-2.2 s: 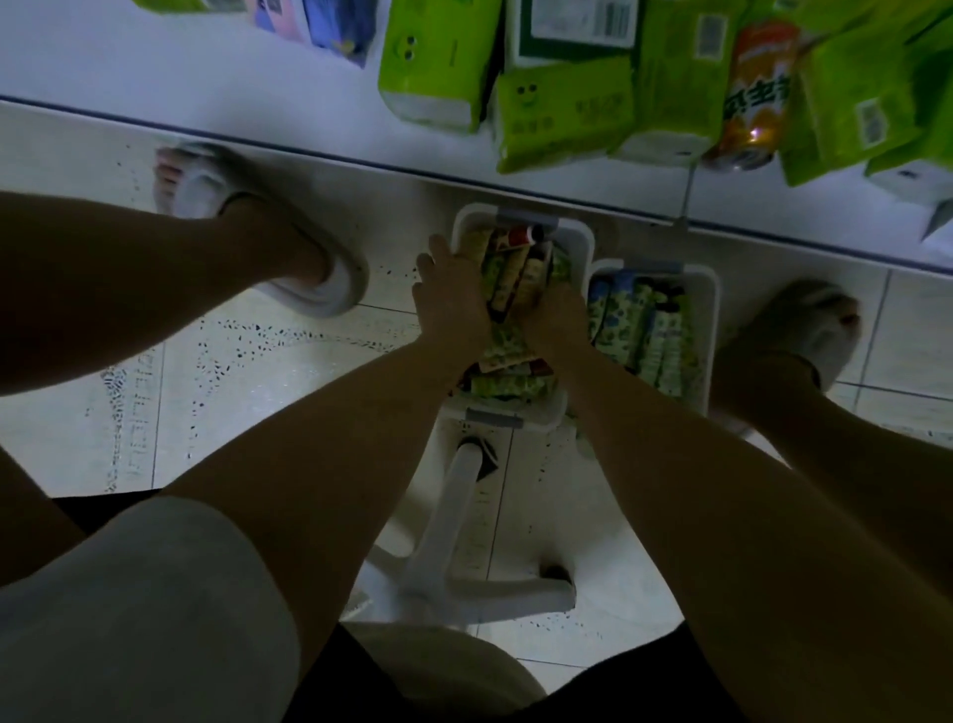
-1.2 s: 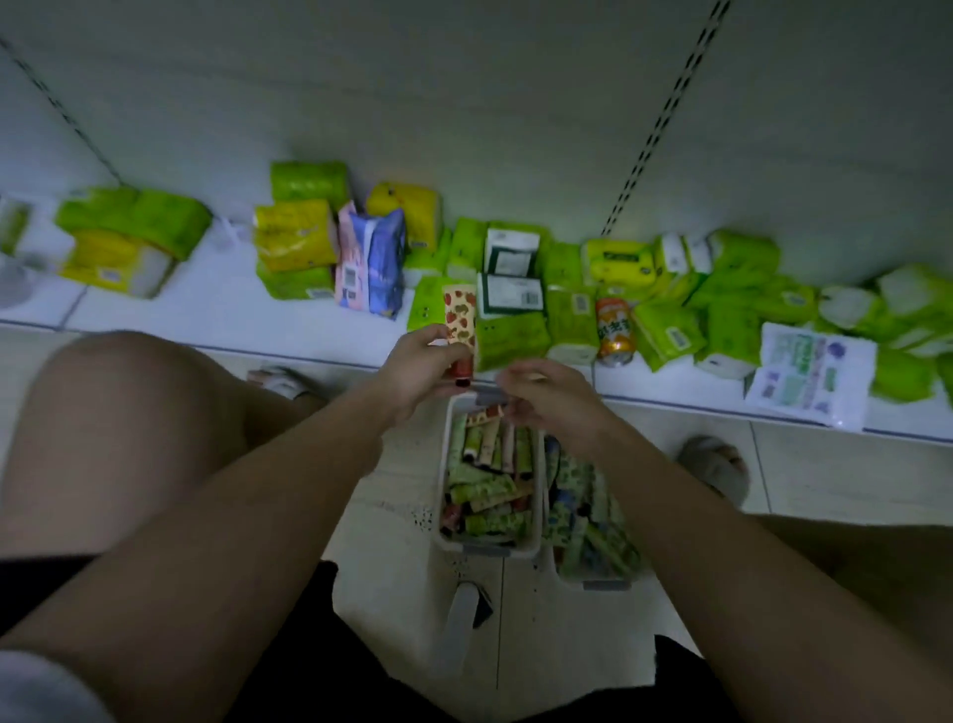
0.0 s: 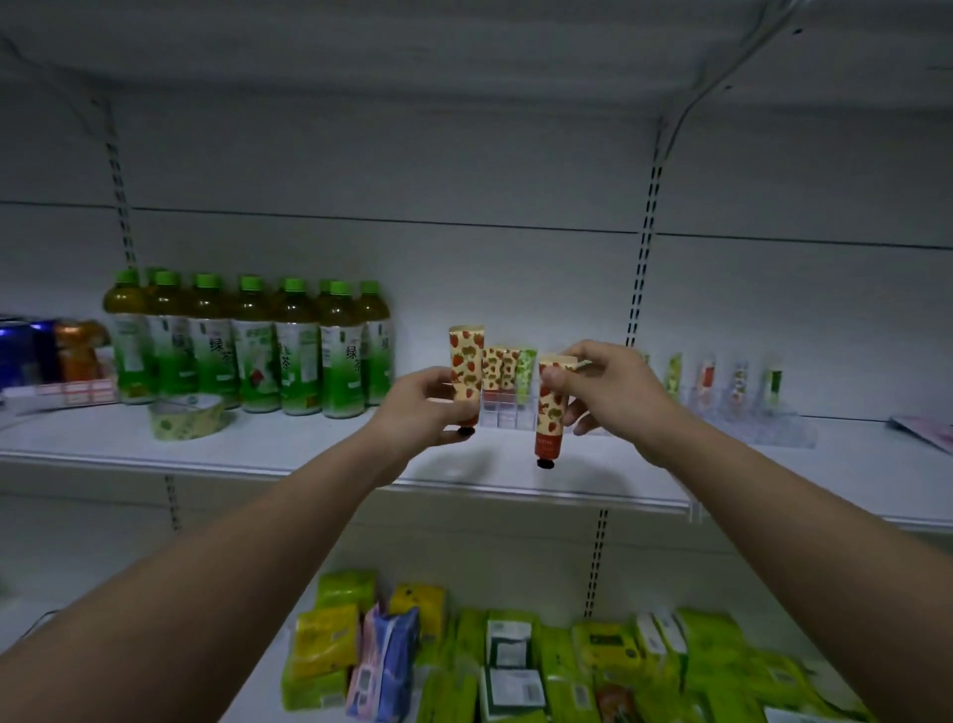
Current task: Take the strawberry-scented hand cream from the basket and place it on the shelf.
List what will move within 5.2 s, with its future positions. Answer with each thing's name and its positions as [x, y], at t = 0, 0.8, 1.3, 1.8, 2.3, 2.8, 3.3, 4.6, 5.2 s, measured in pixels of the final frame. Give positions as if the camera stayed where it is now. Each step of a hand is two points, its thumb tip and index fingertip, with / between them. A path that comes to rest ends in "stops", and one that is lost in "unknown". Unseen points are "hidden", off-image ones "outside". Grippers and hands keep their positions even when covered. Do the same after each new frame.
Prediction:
strawberry hand cream tube: [468, 376] [474, 346] [484, 361] [490, 368] [490, 376] stops
strawberry hand cream tube: [551, 408] [511, 351] [508, 360] [505, 369] [503, 373] [503, 372] [514, 374] stops
left hand: [478, 410]/[476, 388] [480, 363]/[468, 344] [492, 375]/[483, 358] [495, 386]/[487, 367] [498, 394]/[488, 375] [495, 382]/[488, 380] [470, 380]/[472, 382] outside unknown
right hand: [549, 371]/[549, 372] [528, 324]/[521, 318] [520, 333]/[510, 328] [511, 345]/[505, 339] [508, 349]/[503, 349] [515, 347]/[505, 345] [528, 350]/[520, 347] outside unknown

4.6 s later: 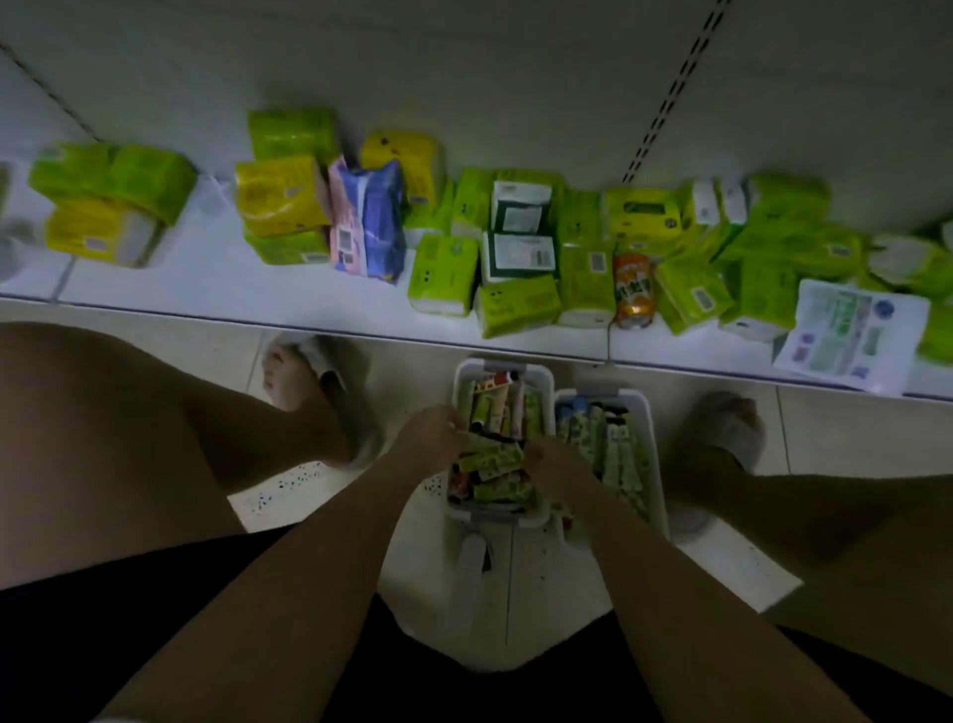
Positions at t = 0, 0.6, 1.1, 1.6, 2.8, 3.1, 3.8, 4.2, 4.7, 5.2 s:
strawberry hand cream tube: hidden hidden [485, 401] [486, 337] outside outside outside outside outside outside
strawberry hand cream tube: hidden hidden [500, 481] [533, 387] outside outside outside outside outside outside

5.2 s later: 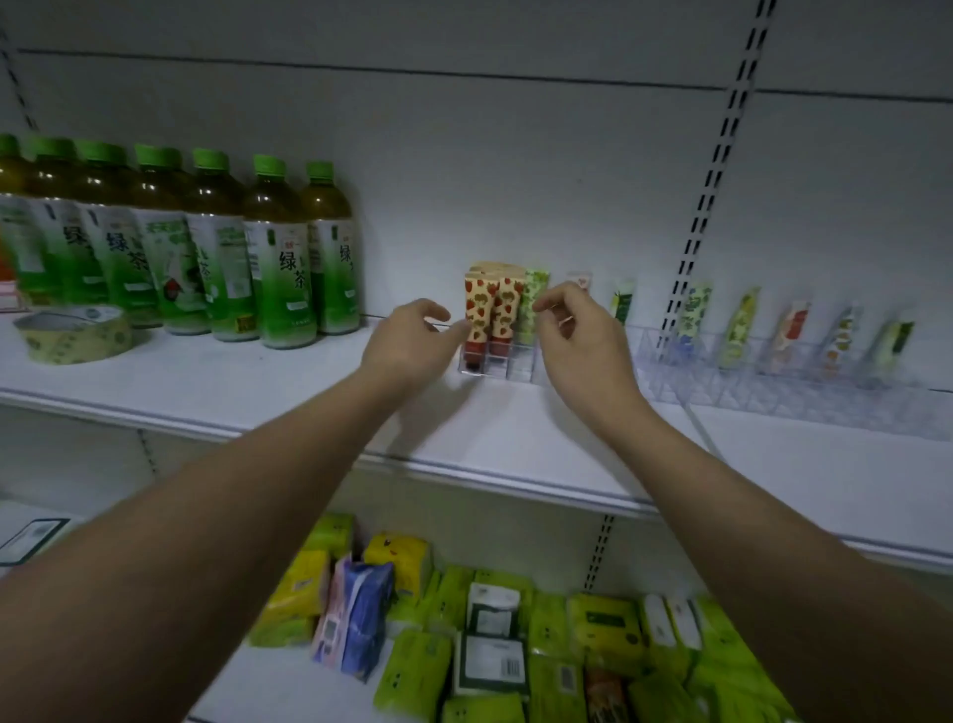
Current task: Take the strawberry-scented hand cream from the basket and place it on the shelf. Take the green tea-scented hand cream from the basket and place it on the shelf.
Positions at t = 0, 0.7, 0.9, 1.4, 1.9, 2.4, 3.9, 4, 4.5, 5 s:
strawberry hand cream tube: outside outside outside outside outside outside [555, 398] [549, 356] [499, 316] [495, 325]
green tea hand cream tube: hidden hidden hidden hidden outside outside [423, 364] [420, 346] stops
left hand: [474, 318]/[453, 314] [436, 648]/[422, 661] outside outside outside outside [443, 370]/[435, 354] [443, 357]/[432, 344] [441, 358]/[407, 321] [441, 355]/[406, 320]
right hand: [544, 308]/[530, 307] [477, 606]/[475, 613] outside outside outside outside [547, 352]/[548, 348] [548, 322]/[545, 318] [512, 261]/[498, 273] [505, 275]/[492, 283]

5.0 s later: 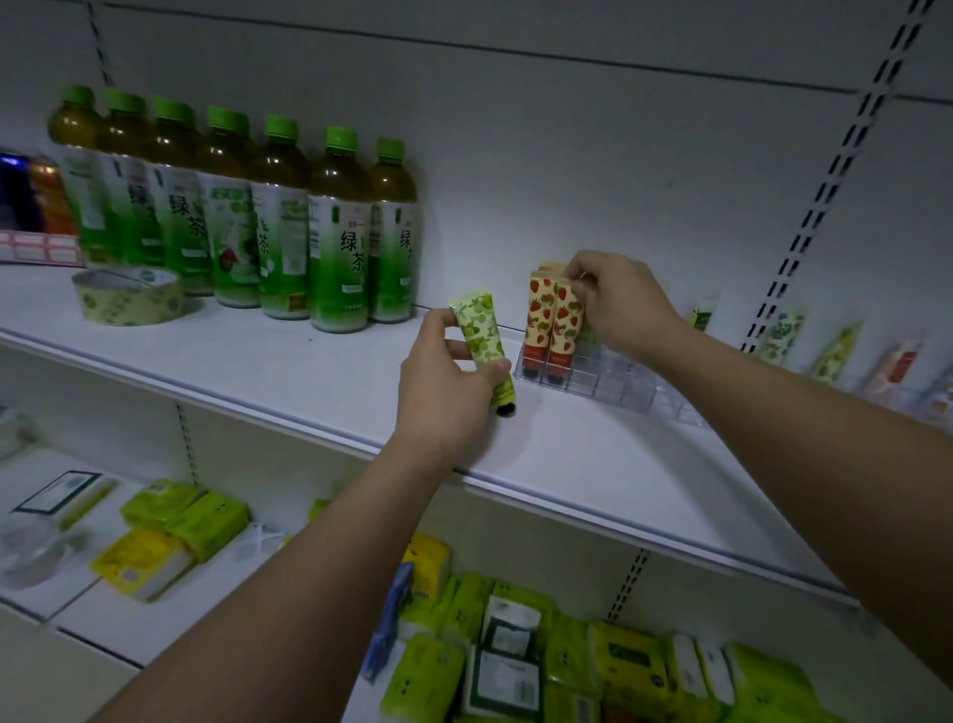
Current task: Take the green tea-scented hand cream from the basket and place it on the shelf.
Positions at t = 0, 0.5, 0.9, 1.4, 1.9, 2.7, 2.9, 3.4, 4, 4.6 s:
green tea hand cream tube: [485, 350] [493, 359] [515, 325] [681, 288] [650, 322] [744, 398] stops
left hand: [504, 356]/[472, 314] [507, 357]/[476, 326] [506, 339]/[462, 260] [650, 239]/[661, 238] [631, 272]/[635, 272] [628, 389]/[623, 379] [516, 559]/[521, 549] outside outside outside
right hand: [578, 276]/[563, 283] [596, 313]/[610, 300] [590, 427]/[579, 409] [588, 424]/[581, 392] [591, 425]/[584, 399] [662, 406]/[638, 397] [692, 596]/[661, 603] outside outside outside

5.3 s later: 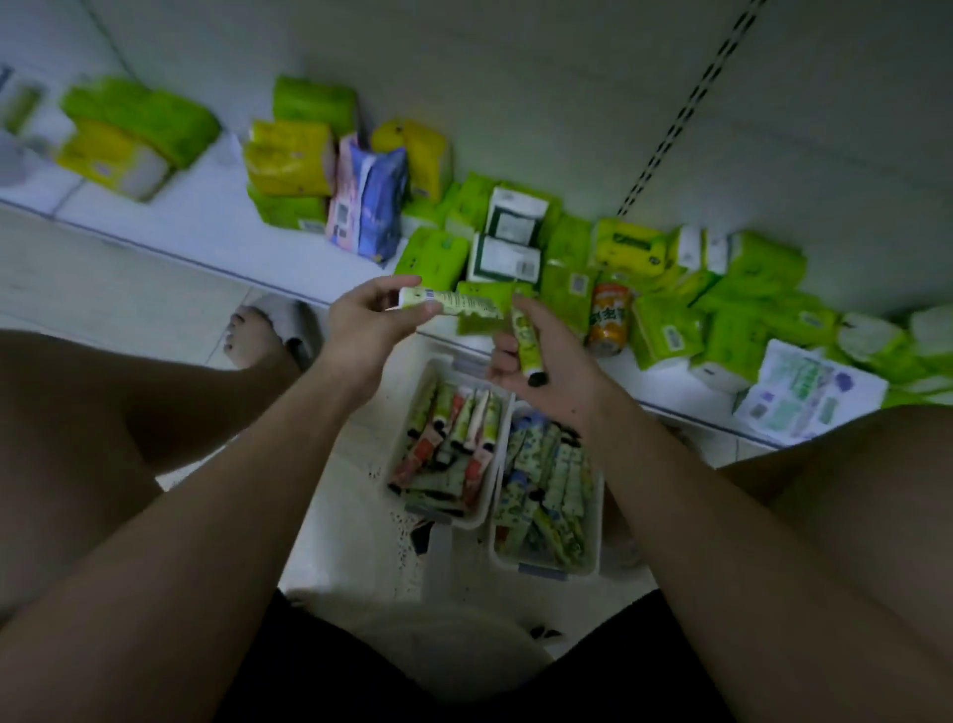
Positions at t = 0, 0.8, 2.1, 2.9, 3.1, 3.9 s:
green tea hand cream tube: [450, 303] hidden hidden outside outside outside
green tea hand cream tube: [527, 344] hidden outside outside outside outside

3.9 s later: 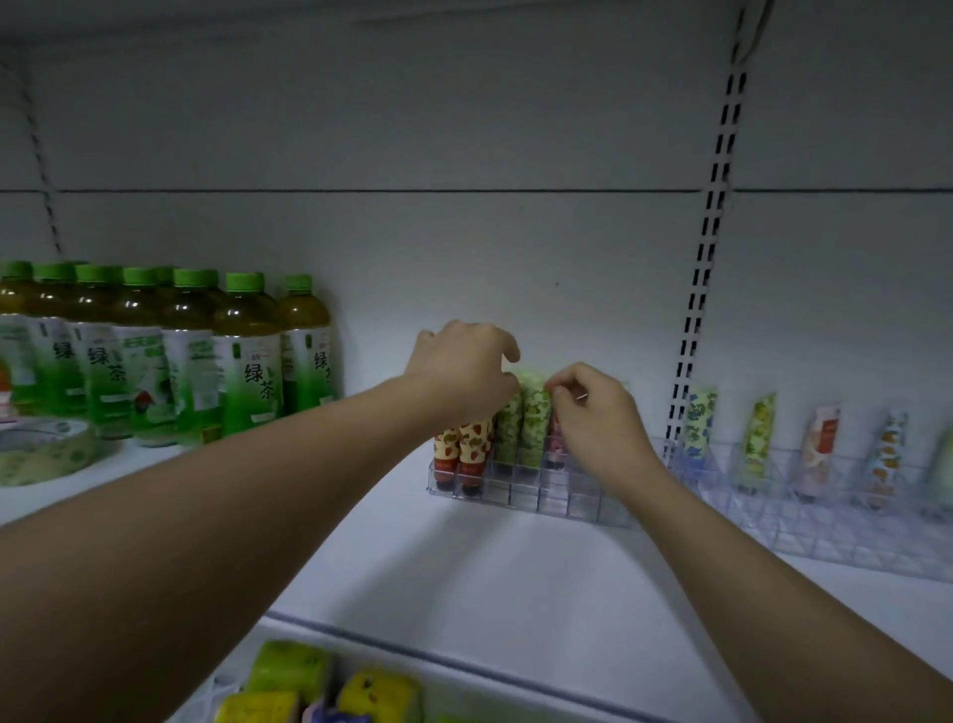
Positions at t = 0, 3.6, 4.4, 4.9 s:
green tea hand cream tube: hidden outside outside [336, 502]
green tea hand cream tube: hidden outside outside [477, 633]
left hand: [513, 366]/[521, 344] outside outside [402, 514]/[393, 500]
right hand: [561, 383]/[543, 386] outside outside [487, 566]/[486, 563]

